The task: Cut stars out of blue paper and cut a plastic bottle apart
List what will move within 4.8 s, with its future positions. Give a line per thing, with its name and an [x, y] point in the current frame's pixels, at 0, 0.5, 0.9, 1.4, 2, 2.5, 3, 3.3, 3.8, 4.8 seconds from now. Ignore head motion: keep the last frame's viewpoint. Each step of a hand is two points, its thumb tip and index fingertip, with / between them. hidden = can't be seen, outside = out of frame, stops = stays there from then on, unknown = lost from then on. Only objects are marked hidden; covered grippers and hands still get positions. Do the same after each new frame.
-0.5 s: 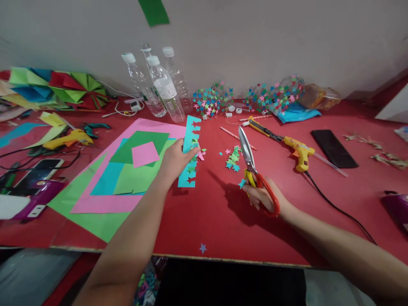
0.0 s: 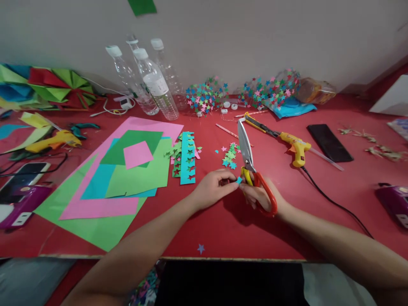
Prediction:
red and yellow scissors: [251, 168] [252, 166] [255, 165] [242, 180] [240, 183] stops
small blue paper star: [239, 180] [238, 188] [239, 183] [208, 154] stops
left hand: [237, 183]/[235, 187] [236, 189]/[234, 192] [239, 184]/[236, 188] [205, 155]/[205, 157] [205, 155]/[205, 159] [205, 156]/[205, 161] [205, 156]/[205, 162] [206, 155]/[205, 160] [205, 156]/[205, 160] [205, 158]/[205, 163]
right hand: [236, 185]/[246, 191] [240, 184]/[245, 187] [242, 183]/[247, 188] [238, 199]/[245, 199] [237, 202]/[249, 204] [236, 196]/[254, 202] [237, 200]/[251, 205] [239, 203]/[249, 206] [235, 197]/[255, 201] [236, 199]/[253, 202]

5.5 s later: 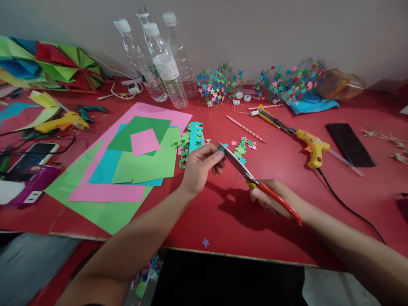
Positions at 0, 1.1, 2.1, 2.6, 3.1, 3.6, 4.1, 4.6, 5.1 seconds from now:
red and yellow scissors: [251, 179] [260, 162] [255, 161] [277, 137] [271, 134] [270, 130] stops
left hand: [223, 152]/[221, 162] [238, 169]/[231, 175] [225, 148]/[230, 139] [230, 155]/[236, 151] [228, 153]/[234, 153] [210, 135]/[211, 129] [180, 21]/[181, 7] outside outside
right hand: [249, 191]/[261, 203] [253, 176]/[259, 187] [251, 176]/[266, 191] [279, 142]/[284, 144] [276, 138]/[278, 136] [266, 98]/[267, 106] [270, 75]/[269, 91] [285, 71]/[284, 85] [277, 76]/[277, 89]

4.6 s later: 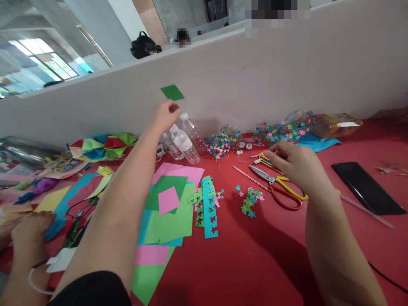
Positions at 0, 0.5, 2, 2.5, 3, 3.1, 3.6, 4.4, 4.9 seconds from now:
clear plastic bottle without label: [194, 135] [194, 135] [212, 159] [218, 192] [220, 203] [219, 202] [236, 231] [233, 230] [241, 237]
yellow and black utility knife: [268, 162] [268, 162] [268, 162] [268, 162] [265, 160] [263, 157] [261, 200] [261, 201] [272, 201]
left hand: [176, 112]/[176, 109] [178, 110]/[180, 103] [193, 134]/[189, 118] [215, 191]/[219, 184] [213, 198]/[216, 194] [211, 195]/[214, 192] [229, 222]/[242, 220] [226, 219]/[242, 219] [237, 230]/[256, 221]
right hand: [266, 153]/[270, 158] [260, 156]/[264, 162] [222, 187]/[227, 159] [241, 202]/[242, 197] [259, 161]/[261, 155] [258, 160]/[260, 153] [263, 226]/[249, 221] [256, 225]/[256, 215] [271, 212]/[271, 206]

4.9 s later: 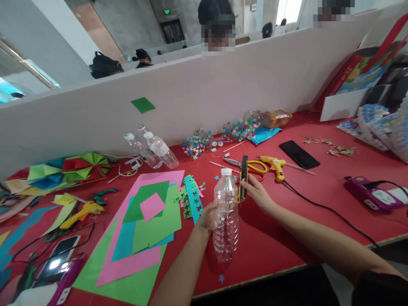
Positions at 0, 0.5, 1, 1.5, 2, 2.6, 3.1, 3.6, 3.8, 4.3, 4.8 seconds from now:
blue paper strip with star cutouts: [193, 198] [193, 198] [196, 207] [183, 226] [184, 218] [184, 218] [185, 230] outside hidden hidden hidden
clear plastic bottle without label: [226, 216] [234, 207] [243, 193] [244, 190] [244, 188] [241, 189] [241, 191] [239, 195] stops
stack of colored paper sheets: [137, 229] [137, 229] [137, 229] [137, 229] [138, 225] [131, 225] [136, 228] [136, 228] [136, 228] [138, 221] [135, 218]
green paper scraps with star cutouts: [185, 201] [185, 201] [187, 195] [189, 189] [175, 211] [175, 211] [194, 195] outside hidden hidden hidden
left hand: [218, 202]/[232, 195] [231, 192]/[232, 185] [206, 186]/[206, 177] [196, 210]/[203, 200] [168, 224]/[161, 208] [157, 215]/[159, 201] [204, 194]/[193, 181] [186, 270]/[187, 242] outside/[174, 288] [178, 248]/[167, 230] [222, 233]/[221, 205]
right hand: [240, 182]/[240, 179] [234, 193]/[235, 185] [243, 182]/[244, 181] [245, 179]/[246, 178] [245, 178]/[245, 176] [243, 181]/[244, 179] [242, 182]/[242, 179] [239, 187]/[241, 185] [237, 189]/[238, 184] [239, 189]/[241, 184] [240, 188]/[242, 183]

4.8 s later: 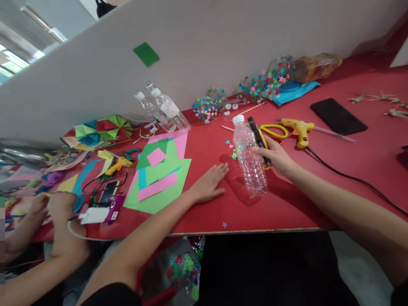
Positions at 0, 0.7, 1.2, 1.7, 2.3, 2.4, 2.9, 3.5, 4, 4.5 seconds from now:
clear plastic bottle without label: [249, 158] [247, 159] [217, 149] [202, 150] [206, 152] [210, 151] [215, 155] [214, 156] stops
yellow and black utility knife: [259, 141] [257, 143] [268, 136] [244, 146] [253, 139] [261, 143] [246, 153] [243, 159] [247, 166] [238, 165]
pile of small paper stars: [234, 151] [234, 151] [234, 151] [237, 145] [240, 141] stops
left hand: [230, 191]/[231, 168] [199, 211]/[212, 206] [219, 150]/[212, 133] [195, 145]/[201, 143] [206, 150]/[204, 141] [213, 151]/[208, 139] [217, 161]/[207, 150] [214, 165]/[205, 155] [212, 168]/[203, 153] [211, 168]/[203, 156]
right hand: [251, 148]/[255, 145] [248, 150]/[252, 148] [259, 142]/[259, 137] [237, 152]/[238, 147] [246, 141]/[249, 141] [254, 140]/[258, 143] [246, 159]/[249, 157] [248, 164]/[244, 158] [245, 162]/[245, 169] [233, 165]/[239, 169]

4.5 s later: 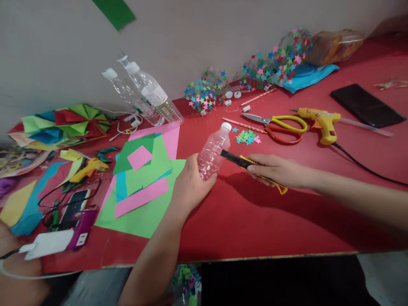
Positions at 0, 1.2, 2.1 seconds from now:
yellow and black utility knife: [252, 169] [240, 169] [234, 170]
right hand: [246, 169]/[253, 174] [243, 173]/[243, 175] [247, 176]/[247, 178]

